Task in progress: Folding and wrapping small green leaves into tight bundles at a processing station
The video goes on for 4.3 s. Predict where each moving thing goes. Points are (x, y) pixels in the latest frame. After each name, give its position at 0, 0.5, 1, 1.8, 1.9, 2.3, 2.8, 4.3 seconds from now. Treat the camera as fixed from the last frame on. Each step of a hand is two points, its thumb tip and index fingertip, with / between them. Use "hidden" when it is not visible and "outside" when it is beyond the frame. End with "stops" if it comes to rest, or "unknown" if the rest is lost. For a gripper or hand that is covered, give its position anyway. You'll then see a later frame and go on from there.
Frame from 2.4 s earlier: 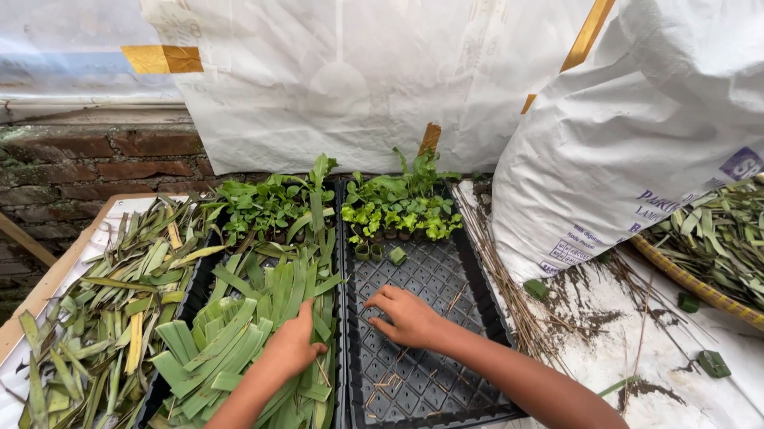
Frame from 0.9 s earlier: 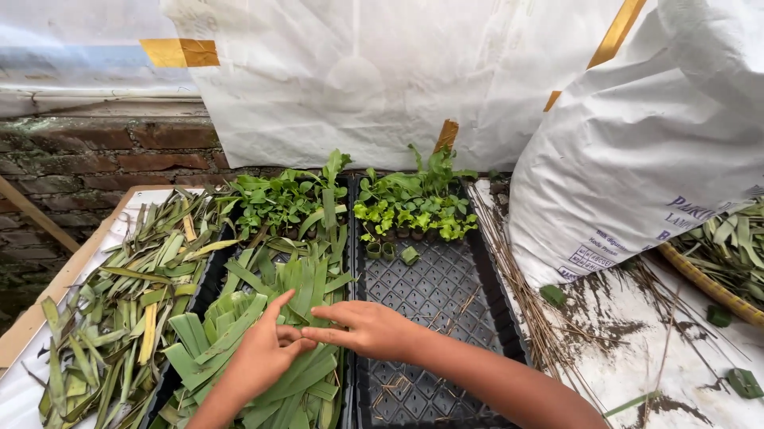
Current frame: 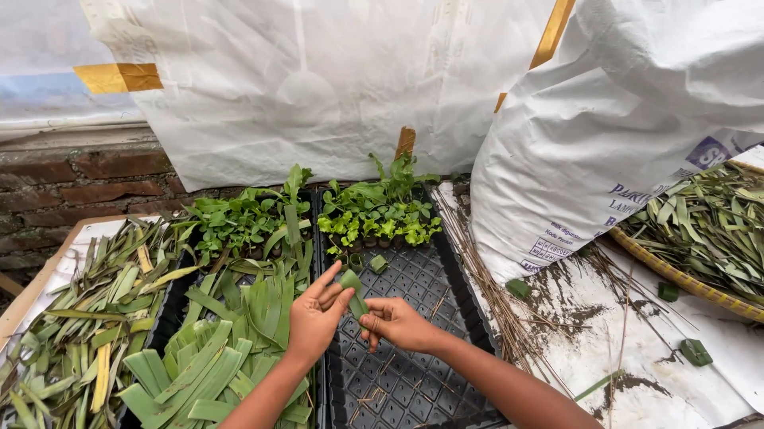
green leaf strip: (355, 294) (353, 310) (357, 306) (362, 307) (363, 307) (365, 307) (358, 316) (372, 311)
left hand: (351, 297)/(337, 263) (349, 311)/(333, 277) (354, 319)/(345, 283) (363, 327)/(368, 300) (359, 329)/(371, 304) (344, 314)/(330, 286) (358, 316)/(357, 294) (368, 322)/(365, 322)
right hand: (359, 321)/(351, 322) (358, 348)/(347, 331) (365, 323)/(357, 320) (372, 316)/(359, 304) (369, 316)/(358, 306) (374, 314)/(370, 307) (367, 326)/(363, 328) (374, 318)/(392, 309)

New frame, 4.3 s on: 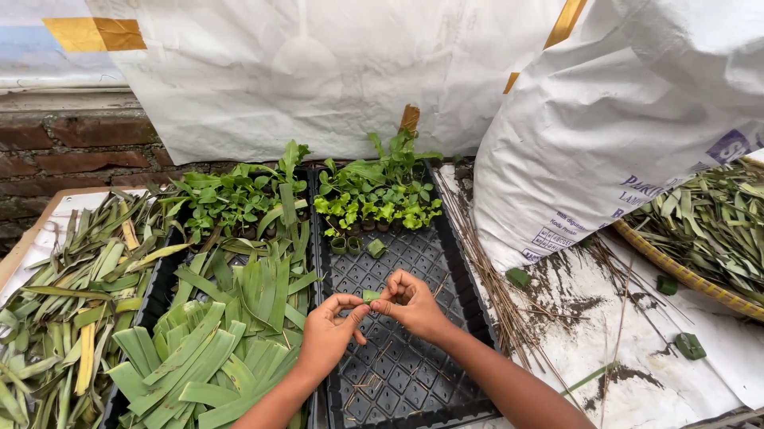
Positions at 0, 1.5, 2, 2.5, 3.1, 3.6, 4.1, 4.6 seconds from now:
green leaf strip: (371, 297) (370, 310) stops
short thin brown stick: hidden (414, 314) (414, 314) (414, 314) (414, 314) (414, 314) (400, 317) (394, 315)
left hand: (367, 308)/(363, 307) (367, 309)/(373, 312) (368, 308)/(373, 314) (370, 310)/(373, 318) stops
right hand: (373, 305)/(392, 296) (463, 304)/(437, 294) (434, 292)/(434, 292) (430, 310)/(431, 311) (421, 286)/(407, 274) (400, 299)/(405, 294) (400, 310)/(404, 311) (397, 315)/(403, 310)

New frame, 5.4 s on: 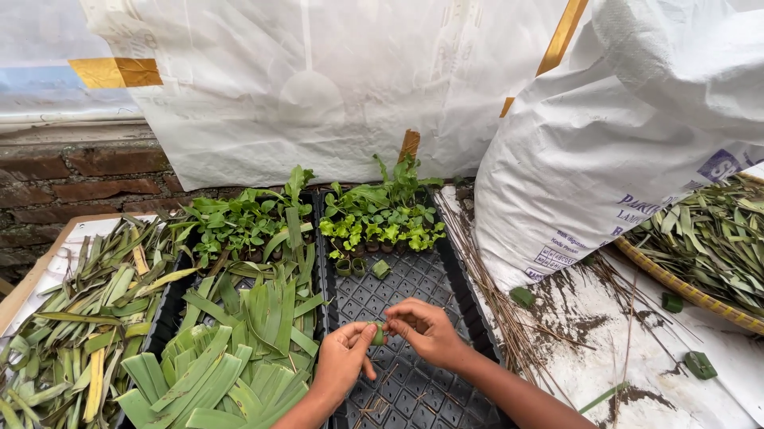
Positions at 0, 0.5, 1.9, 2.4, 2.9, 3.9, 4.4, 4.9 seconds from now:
green leaf strip: (378, 334) (383, 336) (383, 346) (385, 350) (384, 351) (376, 329) stops
right hand: (391, 325)/(383, 317) (391, 331)/(390, 325) (387, 344)/(395, 340) (387, 341)/(395, 336) (387, 345)/(394, 342) (389, 332)/(389, 333) stops

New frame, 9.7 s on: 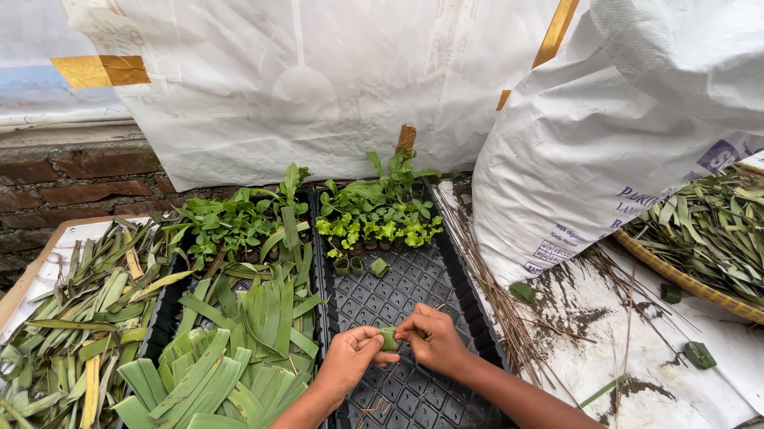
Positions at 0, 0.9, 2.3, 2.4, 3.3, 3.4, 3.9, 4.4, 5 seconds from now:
green leaf strip: (389, 338) (388, 330) (390, 330) (390, 332) (387, 330) (386, 328) stops
left hand: (383, 337)/(390, 342) (383, 333)/(387, 334) (386, 334)/(389, 338) (385, 334)/(389, 336) (387, 338)/(393, 336) (388, 335)/(393, 332) (384, 332)/(388, 325) (385, 334)/(389, 327) (381, 329)/(384, 324)
right hand: (403, 330)/(399, 334) (396, 328)/(398, 332) (398, 327)/(399, 332) (395, 329)/(398, 333) (392, 330)/(395, 325) (391, 329)/(394, 324) (395, 331)/(395, 316) (398, 327)/(399, 322) (393, 328)/(391, 327)

